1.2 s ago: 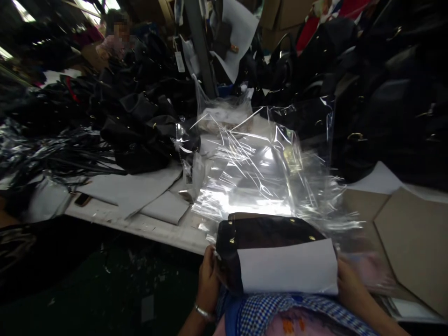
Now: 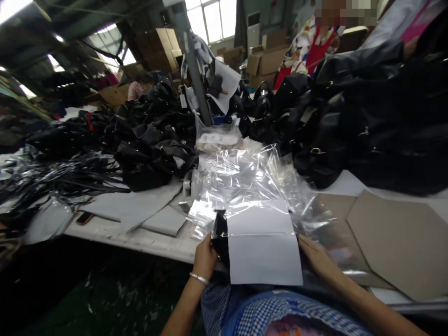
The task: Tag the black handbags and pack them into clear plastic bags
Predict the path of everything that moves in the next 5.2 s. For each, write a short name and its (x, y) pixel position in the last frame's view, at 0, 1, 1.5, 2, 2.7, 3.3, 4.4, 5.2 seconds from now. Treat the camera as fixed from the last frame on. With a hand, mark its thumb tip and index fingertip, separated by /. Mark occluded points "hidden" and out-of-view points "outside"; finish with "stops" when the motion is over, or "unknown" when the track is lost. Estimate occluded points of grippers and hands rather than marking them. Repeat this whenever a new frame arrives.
black handbag with white paper wrap: (258, 243) (262, 241) (255, 244) (250, 239) (250, 227) (243, 196) (246, 168) (261, 192)
clear plastic bag: (249, 196) (271, 201) (257, 203) (245, 207) (248, 203) (243, 196) (245, 171) (260, 195)
left hand: (213, 246)/(217, 238) (278, 248)/(278, 227) (235, 232)/(240, 223) (207, 239)/(209, 224) (211, 226)/(214, 222) (208, 207)/(206, 209) unknown
right hand: (298, 238)/(288, 238) (310, 259)/(307, 238) (275, 232)/(291, 209) unknown

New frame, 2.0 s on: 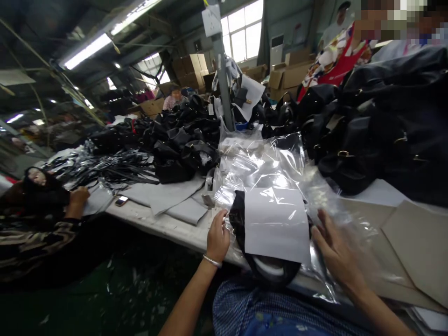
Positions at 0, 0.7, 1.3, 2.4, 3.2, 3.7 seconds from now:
black handbag with white paper wrap: (270, 231) (269, 223) (264, 190) (267, 166) (284, 185) (278, 185)
clear plastic bag: (266, 201) (268, 200) (264, 190) (267, 169) (283, 188) (278, 186)
left hand: (227, 227)/(230, 212) (230, 218)/(233, 215) (231, 197)/(227, 199) unknown

